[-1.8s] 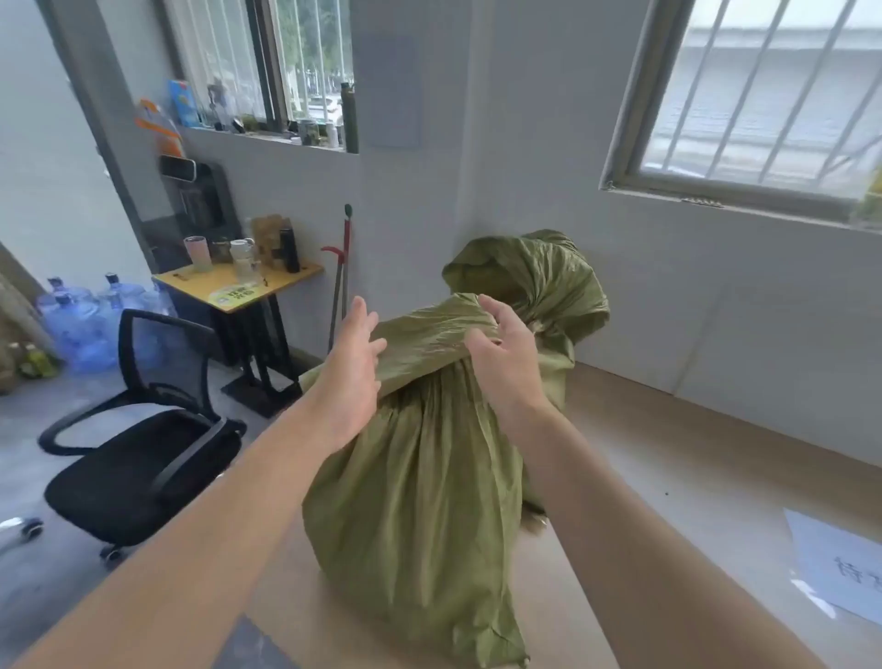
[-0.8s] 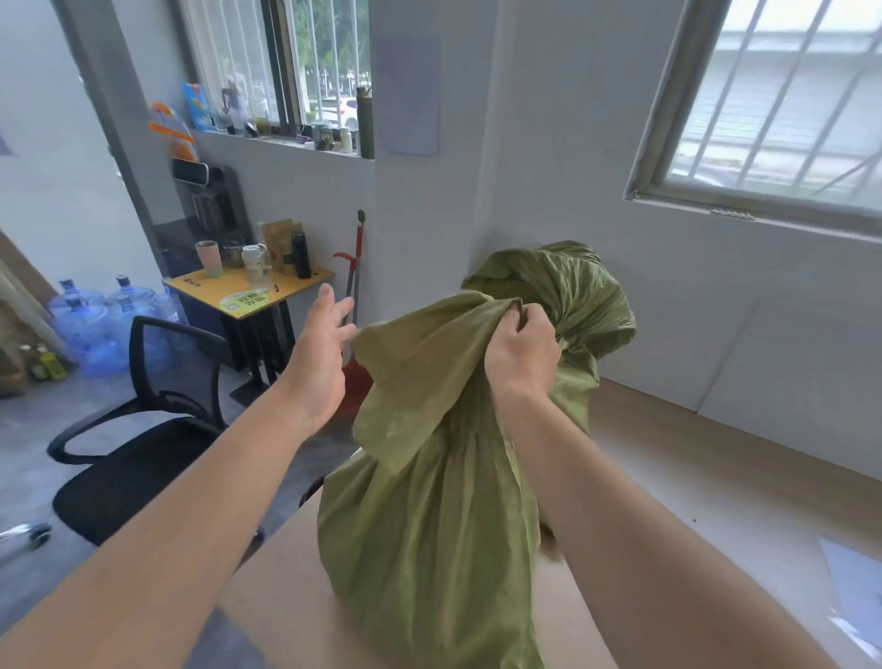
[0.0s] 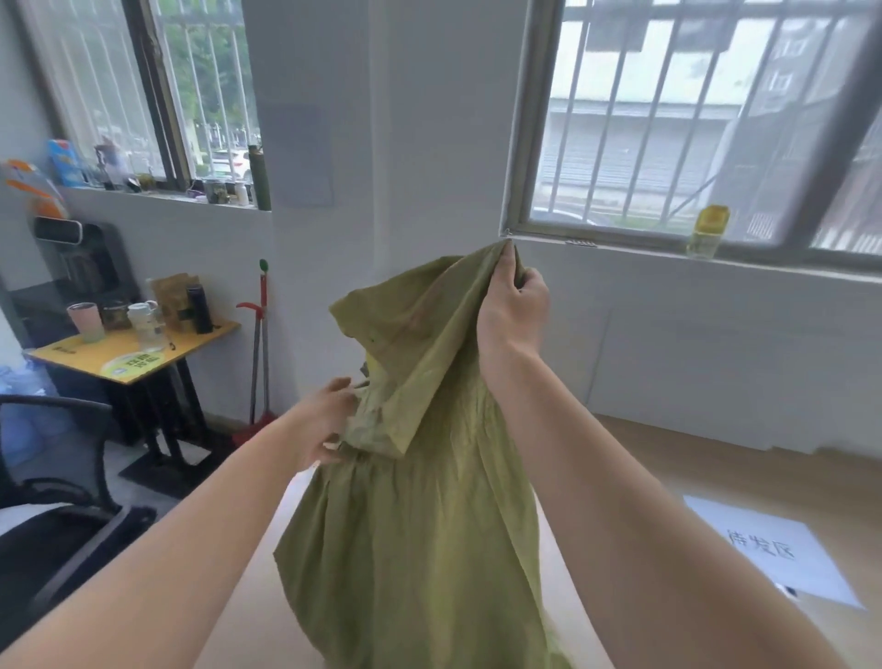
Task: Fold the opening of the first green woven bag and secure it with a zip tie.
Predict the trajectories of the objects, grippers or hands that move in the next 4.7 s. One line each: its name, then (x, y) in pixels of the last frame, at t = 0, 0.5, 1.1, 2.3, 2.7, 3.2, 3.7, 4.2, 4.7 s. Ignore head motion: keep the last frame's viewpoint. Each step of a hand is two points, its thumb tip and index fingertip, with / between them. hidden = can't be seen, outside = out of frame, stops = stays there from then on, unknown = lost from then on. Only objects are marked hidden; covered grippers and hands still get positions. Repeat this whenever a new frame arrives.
green woven bag: (420, 476) (622, 518) (871, 571) outside outside outside outside outside outside
left hand: (358, 406)/(356, 383) (498, 445)/(517, 437) (763, 300)/(779, 320) outside outside outside outside/(874, 427) outside outside
right hand: (516, 243)/(501, 288) (755, 260)/(739, 318) outside outside outside outside outside outside outside

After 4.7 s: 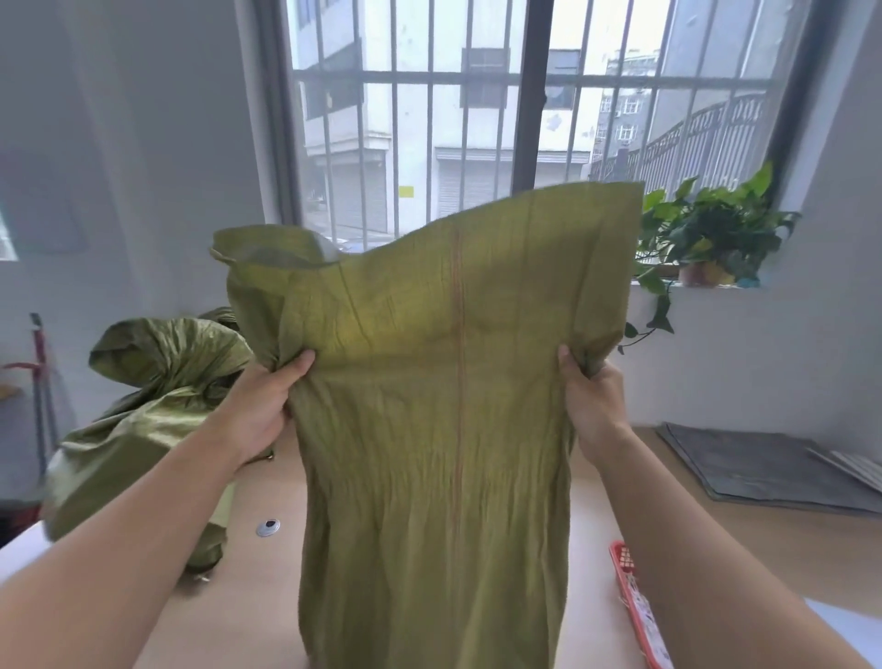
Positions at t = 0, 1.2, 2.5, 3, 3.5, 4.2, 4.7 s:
green woven bag: (436, 448) (442, 474) (439, 494) (440, 496) (437, 491) (432, 504) (430, 501)
left hand: (313, 355)/(317, 338) (355, 412)/(368, 392) (386, 440)/(396, 411) (411, 394)/(414, 376) (423, 378)/(422, 369) (435, 398)/(423, 387) (440, 395)/(438, 390)
right hand: (561, 348)/(551, 355) (540, 357)/(541, 376) (474, 426)/(491, 392) (474, 398)/(479, 395) (461, 402)/(458, 403) (429, 406)/(429, 413) (428, 394)/(423, 420)

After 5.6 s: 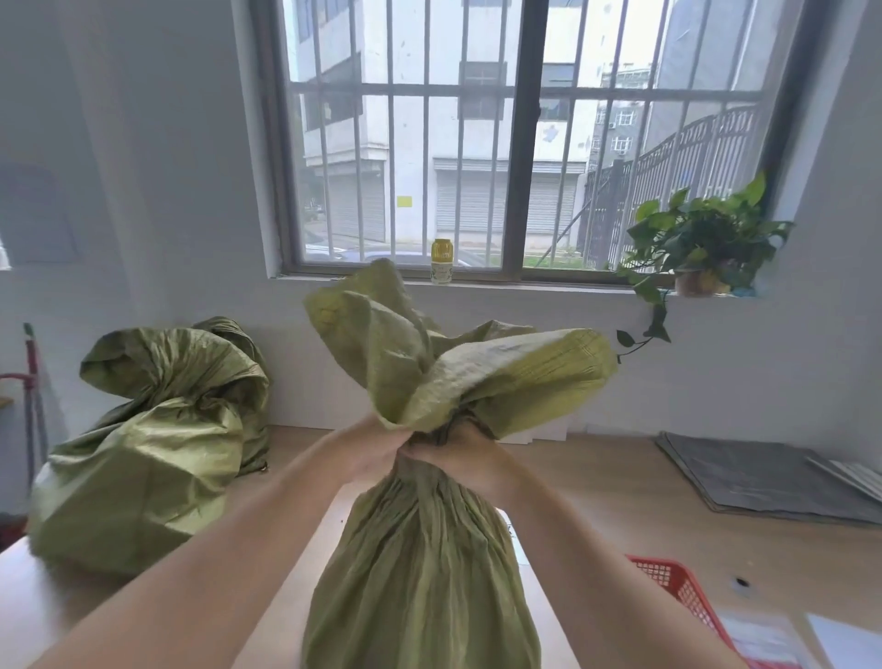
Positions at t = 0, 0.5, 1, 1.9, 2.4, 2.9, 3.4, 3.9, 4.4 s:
green woven bag: (425, 510) (421, 508) (438, 528) (490, 604) outside outside outside outside outside
left hand: (450, 416)/(451, 414) (457, 473)/(459, 433) (456, 470)/(445, 473) (485, 505)/(476, 529) (531, 568)/(542, 586) (721, 649)/(725, 666) outside outside (769, 655)/outside

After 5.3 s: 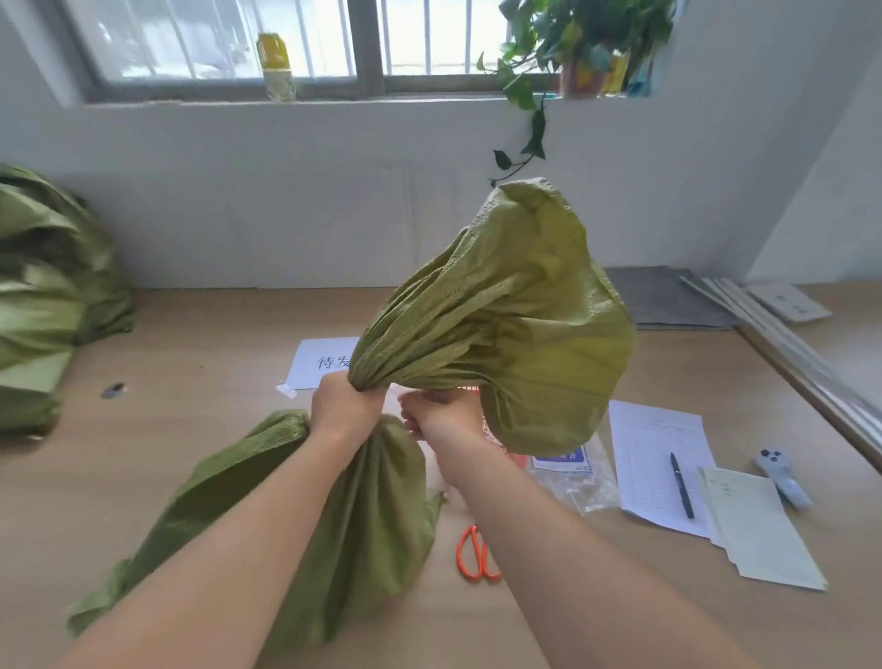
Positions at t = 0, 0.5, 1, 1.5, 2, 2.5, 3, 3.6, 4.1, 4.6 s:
green woven bag: (365, 462) (246, 447) (205, 418) (178, 403) (156, 405) (147, 410) (158, 416) (145, 431) (140, 431) (148, 426)
white zip tie: hidden hidden hidden hidden (139, 298) (138, 309) (136, 320) (157, 333) (173, 344) (178, 337)
left hand: (387, 377)/(374, 401) (246, 362)/(242, 365) (209, 336)/(215, 349) (181, 324)/(188, 339) (184, 337)/(189, 331) (157, 358)/(195, 349) (159, 329)/(195, 337) (155, 341)/(144, 333) (154, 349)/(149, 341) (158, 339)/(163, 341)
right hand: (404, 410)/(402, 413) (253, 379)/(256, 378) (200, 356)/(204, 357) (188, 348)/(195, 350) (173, 334)/(193, 341) (156, 356)/(165, 347) (145, 365)/(159, 352) (161, 339)/(158, 340) (160, 344)/(160, 330) (159, 343)/(160, 331)

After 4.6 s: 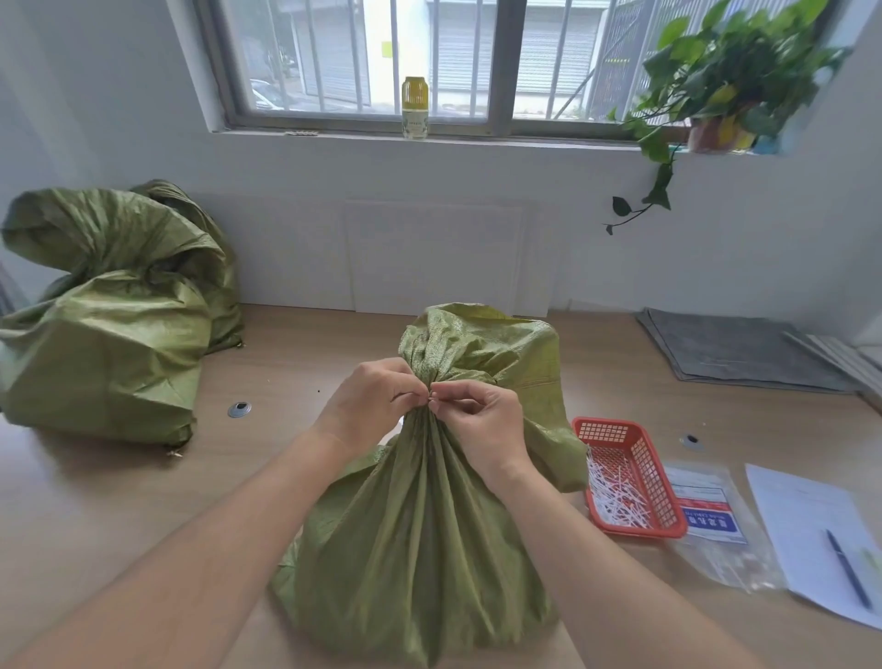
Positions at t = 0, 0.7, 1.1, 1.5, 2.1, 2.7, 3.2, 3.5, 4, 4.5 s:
white zip tie: (429, 395) (424, 397) (427, 400) (433, 399) (446, 397) (438, 399) (428, 407) (431, 413) (443, 410) (443, 410)
left hand: (420, 398)/(427, 400) (416, 402)/(424, 402) (420, 405)/(427, 403) (432, 405)/(432, 397) (439, 403)/(432, 407) (431, 404)/(431, 404) (421, 412)/(410, 417) (425, 418)/(414, 422) (415, 388)/(434, 389) (378, 385)/(404, 380)
right hand: (432, 405)/(434, 393) (437, 404)/(425, 395) (441, 407)/(433, 397) (437, 403)/(447, 389) (467, 396)/(468, 393) (448, 394)/(450, 418) (438, 407)/(442, 416) (441, 414)/(446, 426) (496, 367)/(460, 386) (515, 382)/(475, 386)

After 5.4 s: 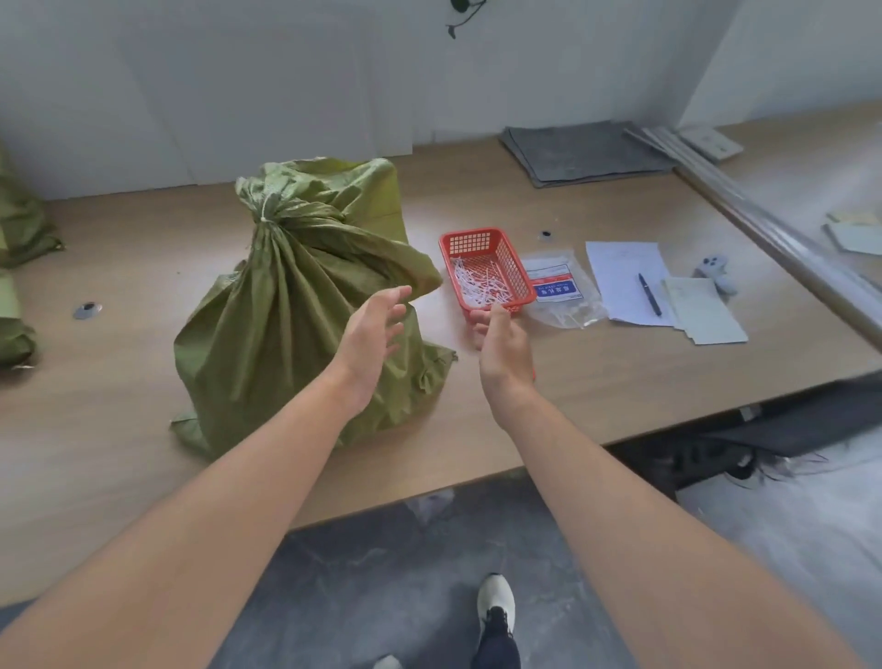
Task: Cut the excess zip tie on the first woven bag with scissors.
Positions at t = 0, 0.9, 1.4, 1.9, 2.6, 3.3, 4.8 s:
orange-handled scissors: hidden (516, 350) (507, 361) (518, 348) (501, 253) (406, 196) (323, 238)
left hand: (400, 293)/(415, 287) (504, 320)/(506, 324) (485, 319)/(485, 327) (491, 294)/(489, 303) (465, 219)/(466, 227) (315, 169)/(322, 160) (243, 183)/(233, 177)
right hand: (493, 306)/(460, 317) (521, 357)/(516, 352) (511, 365)/(519, 364) (515, 350)/(516, 359) (499, 251)/(500, 262) (399, 199)/(405, 209) (322, 251)/(330, 236)

